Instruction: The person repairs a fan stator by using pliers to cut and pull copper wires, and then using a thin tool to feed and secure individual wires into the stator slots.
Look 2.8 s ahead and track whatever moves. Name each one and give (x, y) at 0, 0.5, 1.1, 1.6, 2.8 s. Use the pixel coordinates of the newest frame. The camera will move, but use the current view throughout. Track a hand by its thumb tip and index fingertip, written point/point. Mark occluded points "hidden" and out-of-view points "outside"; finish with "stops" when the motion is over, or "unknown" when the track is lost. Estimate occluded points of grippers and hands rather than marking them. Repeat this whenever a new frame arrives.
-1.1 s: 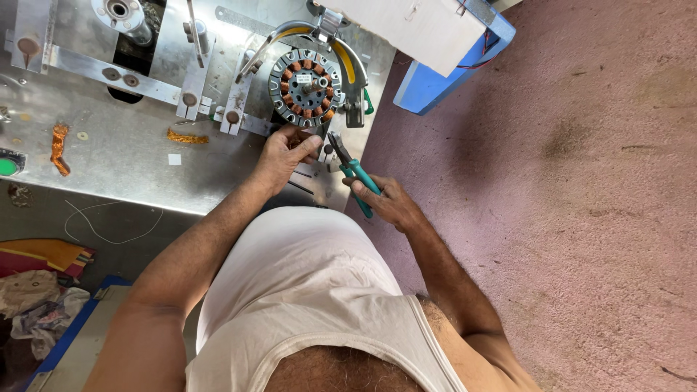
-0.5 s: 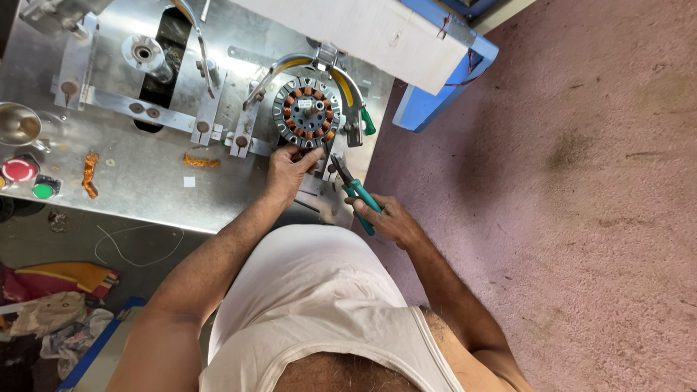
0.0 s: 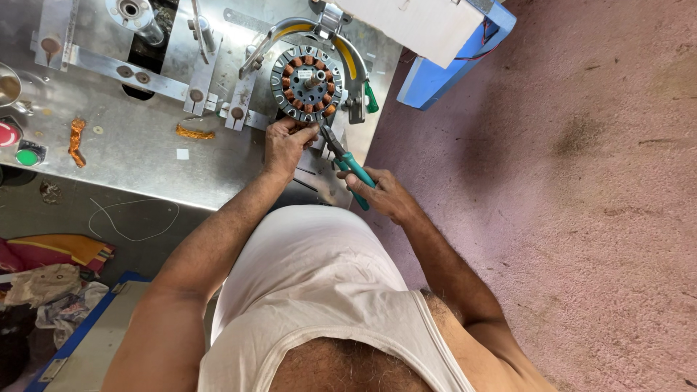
green-handled cutting pliers: (348, 163) (349, 164) (356, 160) (363, 150) (367, 146)
left hand: (316, 128)/(317, 128) (308, 135)/(309, 139) (283, 158)/(281, 163) (307, 152)/(309, 141) (321, 136)/(331, 127)
right hand: (349, 180)/(344, 177) (350, 180)/(345, 177) (355, 174)/(350, 170) (361, 164)/(367, 172) (366, 164)/(377, 159)

